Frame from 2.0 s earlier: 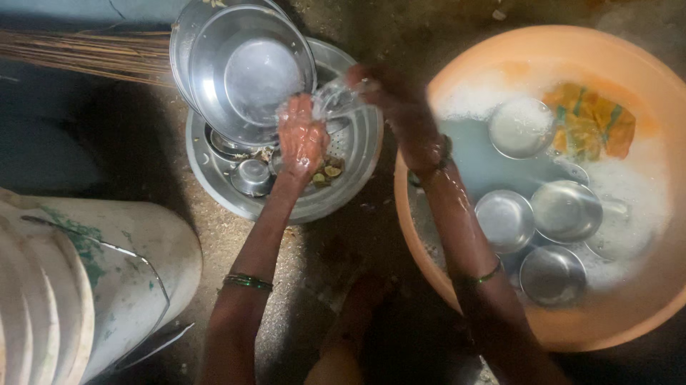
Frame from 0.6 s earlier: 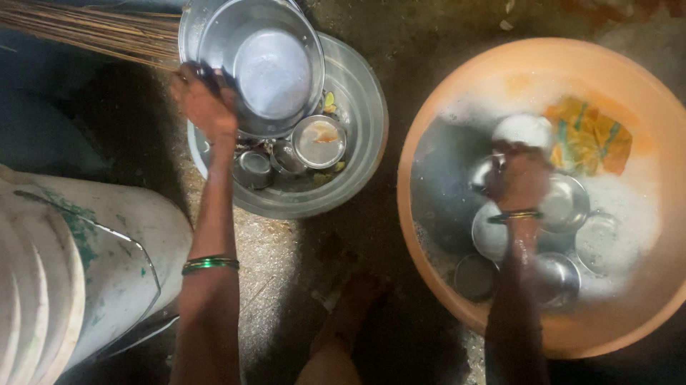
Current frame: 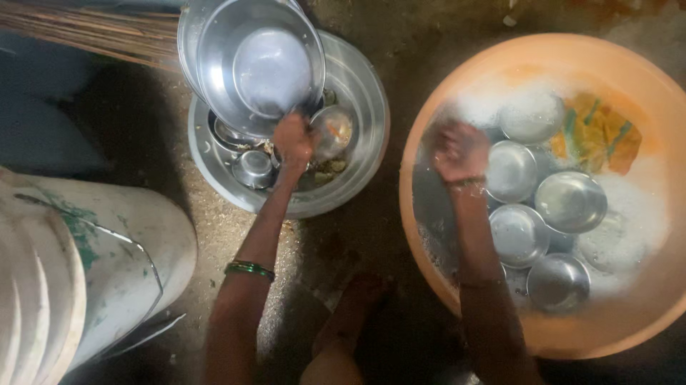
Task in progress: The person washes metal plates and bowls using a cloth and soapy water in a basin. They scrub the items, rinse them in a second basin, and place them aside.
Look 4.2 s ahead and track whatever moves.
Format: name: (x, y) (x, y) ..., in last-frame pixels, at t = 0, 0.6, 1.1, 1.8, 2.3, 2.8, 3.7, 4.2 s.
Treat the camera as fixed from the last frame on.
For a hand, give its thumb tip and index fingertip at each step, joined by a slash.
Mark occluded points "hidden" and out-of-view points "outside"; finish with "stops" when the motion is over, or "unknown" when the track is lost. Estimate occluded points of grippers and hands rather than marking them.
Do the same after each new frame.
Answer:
shallow steel bowl: (330, 133) (516, 164) (530, 178) stops
small steel bowl: (254, 168) (263, 155) (269, 153) (301, 139) (476, 124) hidden hidden hidden
small steel cup: hidden hidden hidden hidden hidden (338, 172) (337, 131) (329, 135)
left hand: (323, 123)/(310, 117) (284, 152)/(277, 157) (284, 146)/(277, 142) (317, 129)/(304, 129) (295, 189)/(281, 148) (312, 160)/(309, 153) (320, 135)/(335, 131) (323, 150)/(317, 142)
right hand: (450, 113)/(448, 114) (462, 131)/(469, 114) (451, 145)/(449, 138) (371, 117)/(358, 87) (450, 141)/(453, 131) (337, 158)/(324, 152) (470, 149)/(470, 127) (469, 145)/(466, 144)

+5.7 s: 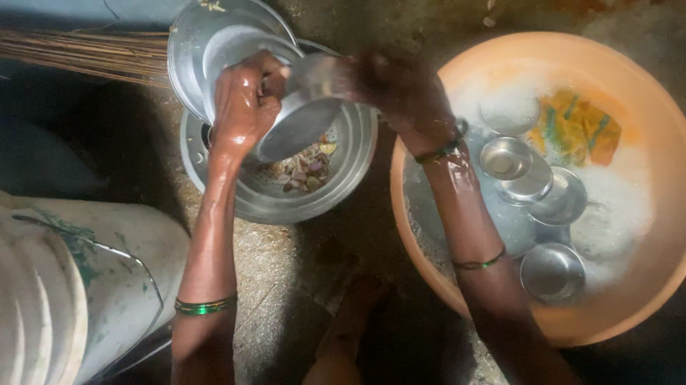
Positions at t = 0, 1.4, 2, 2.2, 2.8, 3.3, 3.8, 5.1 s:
large deep steel plate: (300, 107) (305, 123) (329, 88) (493, 114) (479, 177) stops
medium steel plate: (249, 75) (249, 75) (249, 75) (273, 102) (280, 106) (308, 107) (301, 132) hidden
left hand: (270, 83)/(277, 74) (300, 99)/(309, 79) (248, 105)/(238, 68) (235, 104)/(229, 75) (239, 111)/(238, 104) (282, 98)/(293, 91) (240, 113)/(230, 91) (302, 132)/(310, 107)
right hand: (386, 67)/(374, 52) (375, 83)/(364, 70) (433, 108)/(438, 98) (559, 123)/(581, 120) (430, 160)/(426, 155) (369, 114)/(361, 102) (310, 180)/(303, 159) unknown

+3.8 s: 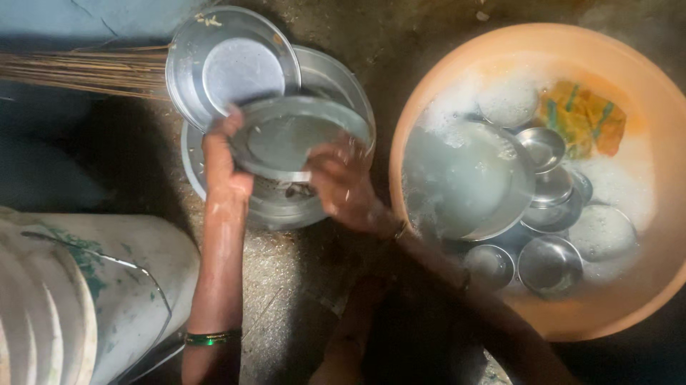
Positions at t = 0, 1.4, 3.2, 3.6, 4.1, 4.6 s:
medium steel plate: (298, 137) hidden hidden outside outside outside
left hand: (238, 121)/(228, 100) (300, 137)/(306, 112) (460, 209)/(496, 170) (458, 209)/(490, 168) (457, 206)/(489, 168) (464, 205)/(494, 168)

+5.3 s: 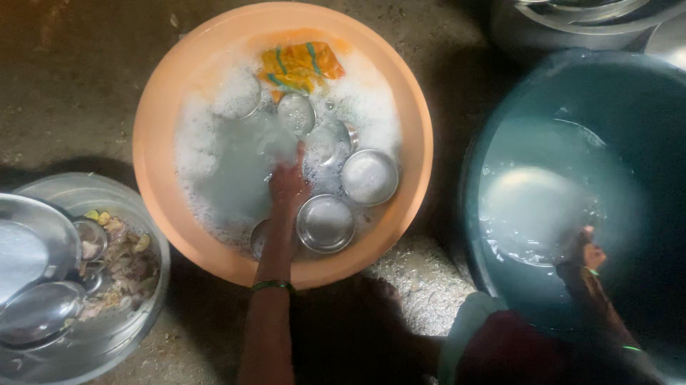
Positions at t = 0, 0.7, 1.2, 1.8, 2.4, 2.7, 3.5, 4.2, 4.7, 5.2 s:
medium steel plate: (536, 216) (561, 160) (513, 85) (565, 213) (542, 172) (554, 140) (535, 167) (522, 187) (522, 143) (605, 109)
left hand: (309, 184)/(299, 144) (310, 180)/(301, 138) (311, 178)/(303, 136) (310, 186)/(297, 141) (305, 175)/(299, 135) (314, 180)/(300, 139) (316, 177)/(298, 138) (310, 179)/(296, 141) (306, 175)/(298, 136) (306, 167)/(296, 135)
right hand: (600, 218)/(588, 227) (616, 183)/(602, 193) (576, 116)/(565, 130) (622, 216)/(619, 225) (591, 192)/(559, 207) (608, 160)/(613, 163) unknown

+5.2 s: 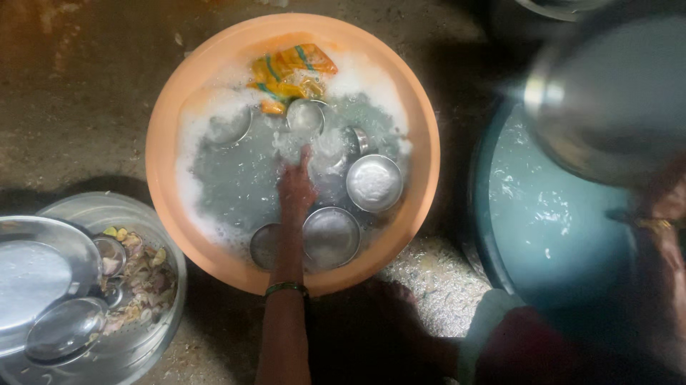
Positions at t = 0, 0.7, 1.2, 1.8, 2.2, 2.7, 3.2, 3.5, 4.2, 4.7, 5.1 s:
medium steel plate: (616, 96) (522, 201) (551, 156) (590, 83) (586, 197) (523, 185) (522, 154) (478, 106) (570, 205) (545, 174) (552, 138)
left hand: (313, 173)/(303, 143) (305, 188)/(297, 145) (314, 176)/(302, 140) (302, 168)/(304, 138) (303, 185)/(297, 151) (307, 187)/(291, 149) (311, 179)/(302, 147) (313, 172)/(305, 141) (307, 172)/(298, 157) (313, 167)/(309, 138) (319, 160)/(308, 132)
right hand: (664, 151)/(680, 153) (569, 204)/(553, 210) (620, 153)/(608, 164) (644, 131)/(641, 145) (636, 192)/(632, 203) (575, 193)/(549, 209) (580, 180)/(585, 157) (540, 106)/(529, 122) (627, 204)/(616, 212) (596, 185)/(573, 199) (599, 163)/(612, 148)

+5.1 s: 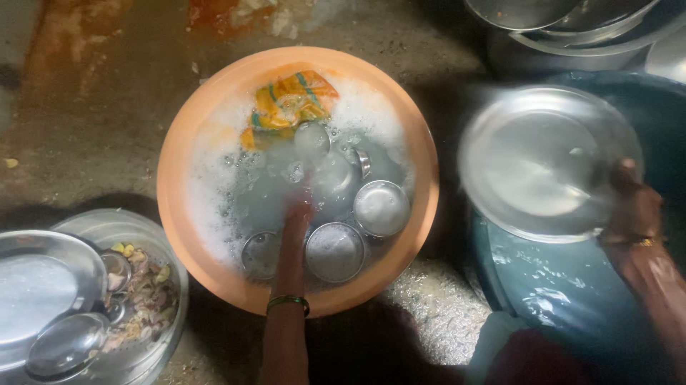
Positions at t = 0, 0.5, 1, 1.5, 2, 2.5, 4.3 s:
medium steel plate: (550, 164) (442, 81) (347, 211) stops
steel plate with food bits: (32, 291) (32, 291) (32, 291) (32, 291) (32, 291) (32, 291) (88, 267)
small shallow steel dish: (68, 343) (68, 343) (75, 340) (87, 331) (146, 267) (63, 283) hidden
left hand: (323, 182)/(313, 154) (328, 197)/(318, 167) (99, 333)/(94, 323) (88, 324)/(75, 329) (143, 261)/(122, 240) (104, 281)/(93, 274) outside/(1, 260)
right hand: (599, 188)/(612, 174) (509, 105)/(507, 123) (417, 157)/(415, 141) (230, 175)/(231, 176) (114, 255)/(81, 249) (225, 169)/(225, 175) (270, 137)/(267, 141)

